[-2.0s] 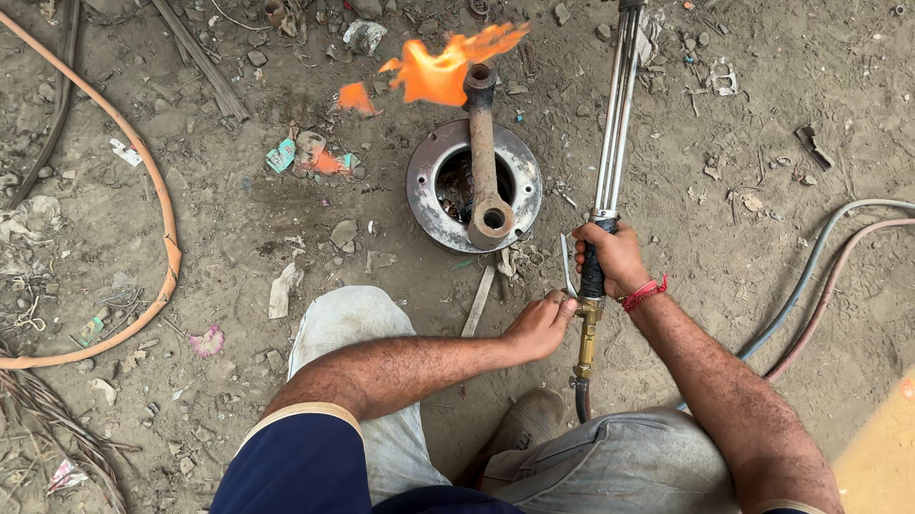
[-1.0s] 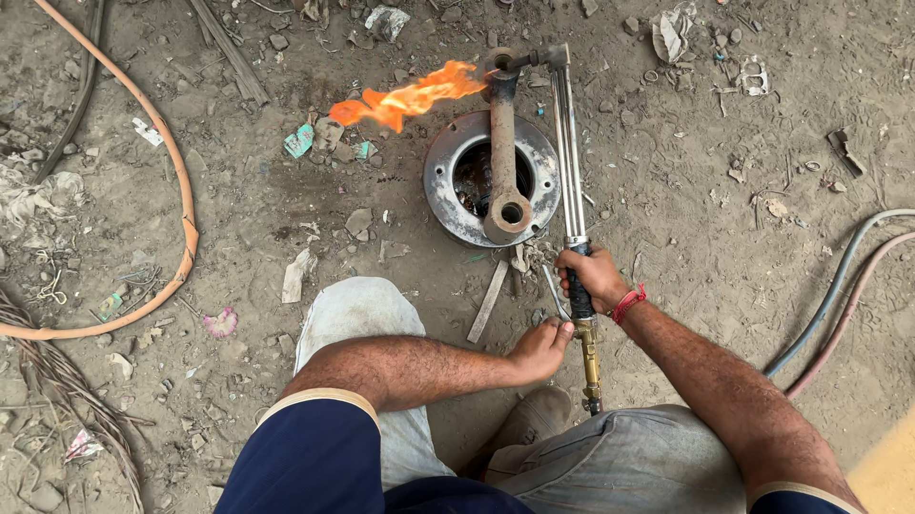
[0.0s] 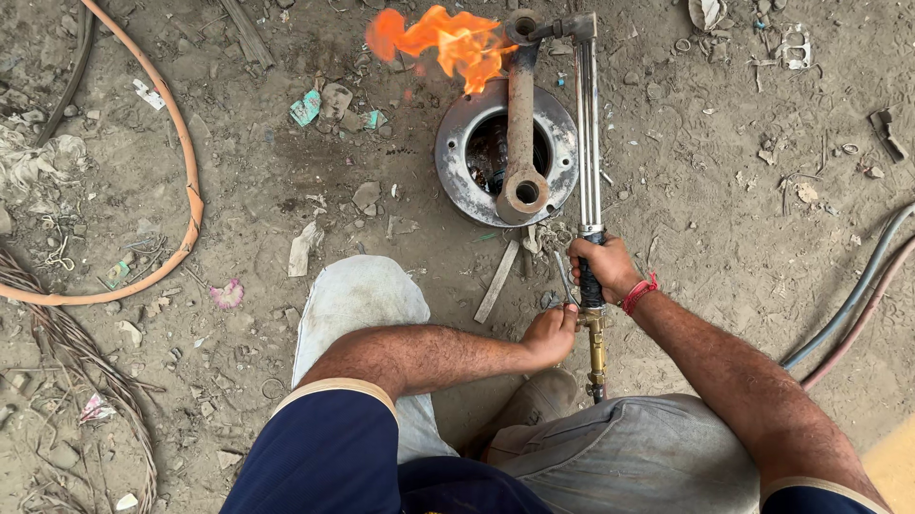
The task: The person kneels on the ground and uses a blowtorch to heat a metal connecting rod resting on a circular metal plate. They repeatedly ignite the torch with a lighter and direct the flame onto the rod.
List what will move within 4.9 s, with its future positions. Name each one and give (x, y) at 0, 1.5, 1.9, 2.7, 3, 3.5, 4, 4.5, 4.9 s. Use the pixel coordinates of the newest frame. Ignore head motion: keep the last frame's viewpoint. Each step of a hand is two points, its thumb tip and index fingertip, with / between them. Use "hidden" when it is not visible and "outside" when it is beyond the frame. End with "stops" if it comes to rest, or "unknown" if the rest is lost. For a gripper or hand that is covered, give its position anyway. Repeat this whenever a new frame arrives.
metal gas torch with black grip and brass valves: (592, 220) (606, 209) stops
left hand: (572, 307)/(570, 335) (578, 294)/(580, 323) (577, 293)/(581, 321) (577, 292)/(581, 320) (580, 292)/(581, 320) (576, 287)/(579, 320) (563, 281)/(569, 307) (572, 287)/(580, 290) (574, 286)/(582, 295)
right hand: (569, 250)/(575, 252) (581, 237)/(587, 240) stops

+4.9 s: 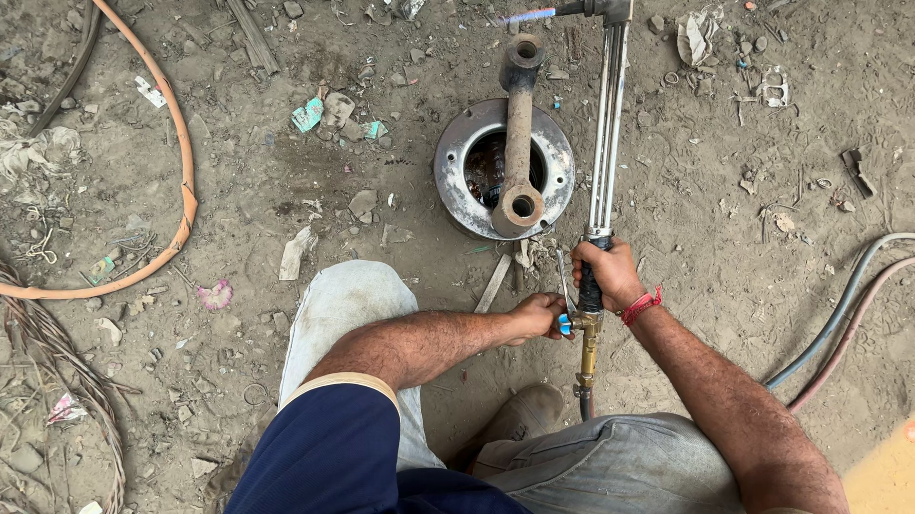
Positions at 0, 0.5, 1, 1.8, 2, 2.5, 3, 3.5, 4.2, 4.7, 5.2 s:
metal gas torch with black grip and brass valves: (599, 223) (598, 223) (598, 222) (599, 222) (604, 219) (607, 219) (608, 216) (601, 219) (601, 218) (601, 218) (570, 219)
left hand: (565, 301)/(572, 310) (563, 299)/(568, 311) (563, 300)/(569, 313) (562, 298)/(568, 313) (561, 288)/(555, 315) (577, 301)/(562, 331) (566, 289)/(563, 316) (566, 304)/(571, 305) (564, 302)/(570, 301) (562, 294)/(567, 294) (577, 141)/(578, 159)

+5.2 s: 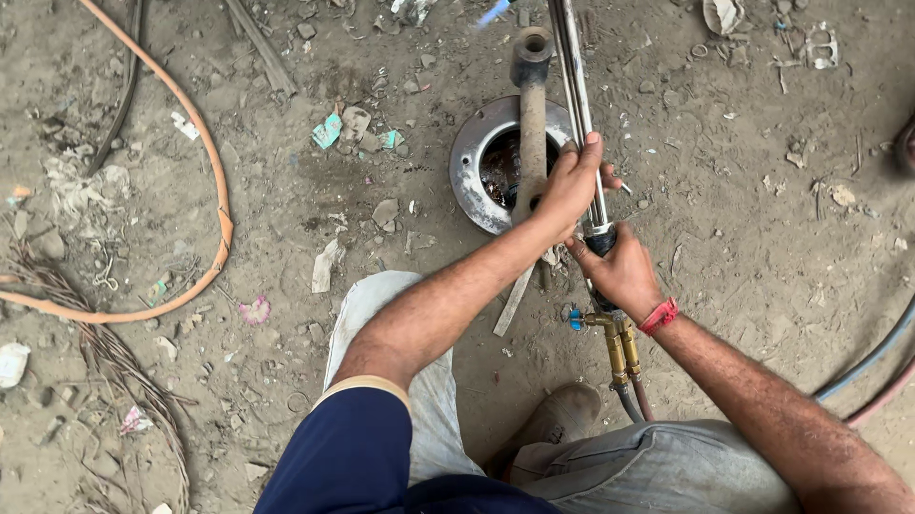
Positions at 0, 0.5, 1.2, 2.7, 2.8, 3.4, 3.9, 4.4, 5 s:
metal gas torch with black grip and brass valves: (596, 213) (625, 211) (627, 220) (815, 170) (835, 179) (817, 187) (793, 183) (783, 184) (619, 204)
left hand: (598, 131)/(602, 149) (619, 124)/(624, 149) (621, 155)/(600, 180) (613, 234)/(612, 241) (616, 250)/(613, 256) outside outside outside (605, 153)/(623, 167)
right hand: (572, 246)/(606, 247) (617, 269)/(615, 233) (619, 276)/(634, 252) (758, 204)/(782, 203) (771, 210)/(794, 211) (768, 219)/(781, 217) (754, 223)/(761, 219) (744, 226)/(758, 216) (605, 249)/(622, 233)

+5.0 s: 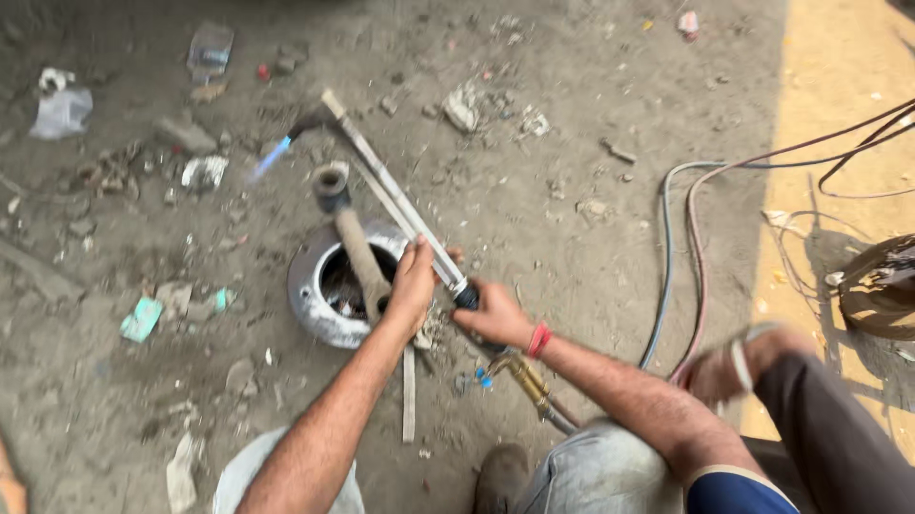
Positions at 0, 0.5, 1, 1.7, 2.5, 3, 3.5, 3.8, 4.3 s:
metal gas torch with black grip and brass valves: (449, 274) (447, 286) (473, 282) (474, 282) (475, 287) (477, 268) (469, 290) stops
left hand: (420, 240)/(440, 245) (415, 243)/(435, 253) (452, 223)/(448, 250) (460, 232)/(446, 254) (458, 248)/(437, 267) (449, 238)/(436, 248) (453, 251)/(433, 273) stops
right hand: (455, 315)/(462, 296) (463, 339)/(446, 313) (484, 327)/(472, 308) (484, 330)/(476, 309) (491, 331)/(489, 312) (486, 312)/(487, 301) (482, 338)/(483, 317) (482, 336)/(485, 313) (484, 334)/(485, 304)

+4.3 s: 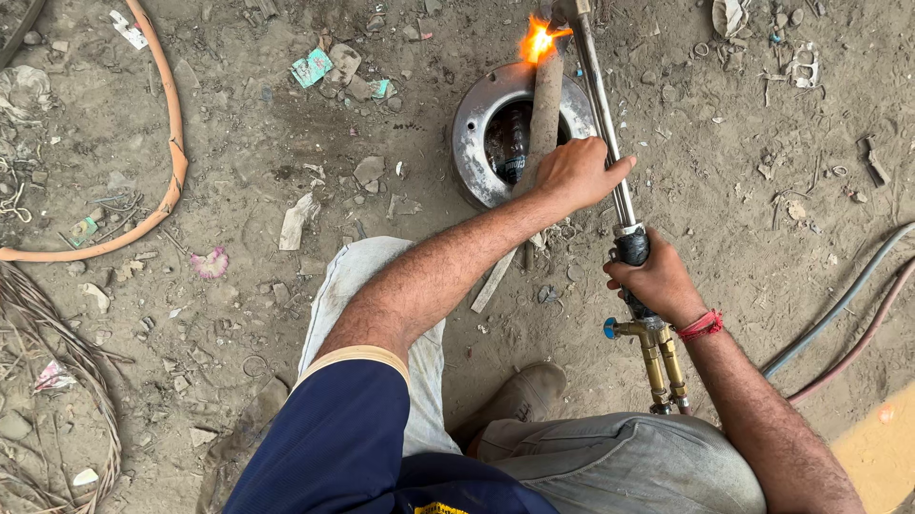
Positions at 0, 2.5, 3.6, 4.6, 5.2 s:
left hand: (631, 165)/(596, 178) (641, 149)/(611, 150) (642, 162)/(606, 173) stops
right hand: (608, 269)/(625, 242) (619, 268)/(632, 240) (626, 270)/(644, 249) stops

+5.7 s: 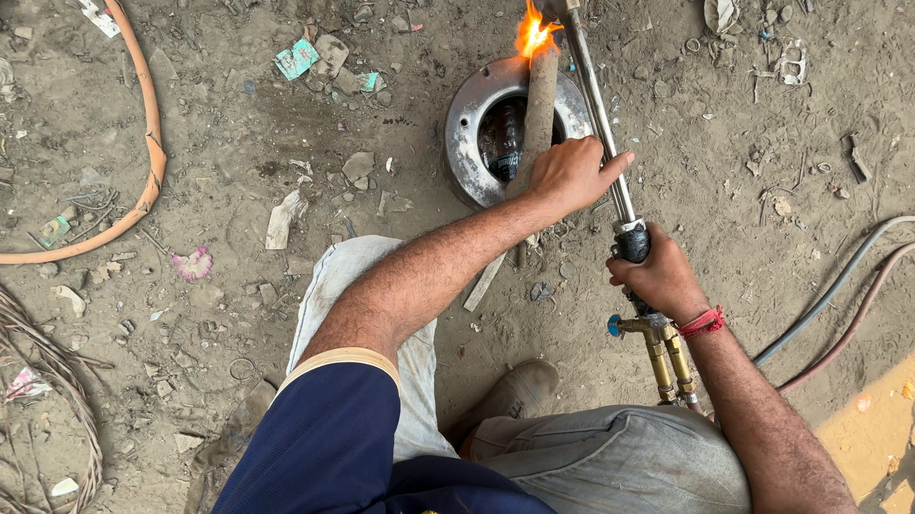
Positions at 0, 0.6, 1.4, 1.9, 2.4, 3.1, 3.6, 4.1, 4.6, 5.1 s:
left hand: (630, 161)/(593, 174) (631, 162)/(592, 175) (626, 165)/(586, 176) (625, 166)/(584, 180) (620, 171)/(583, 184) (617, 170)/(580, 183) stops

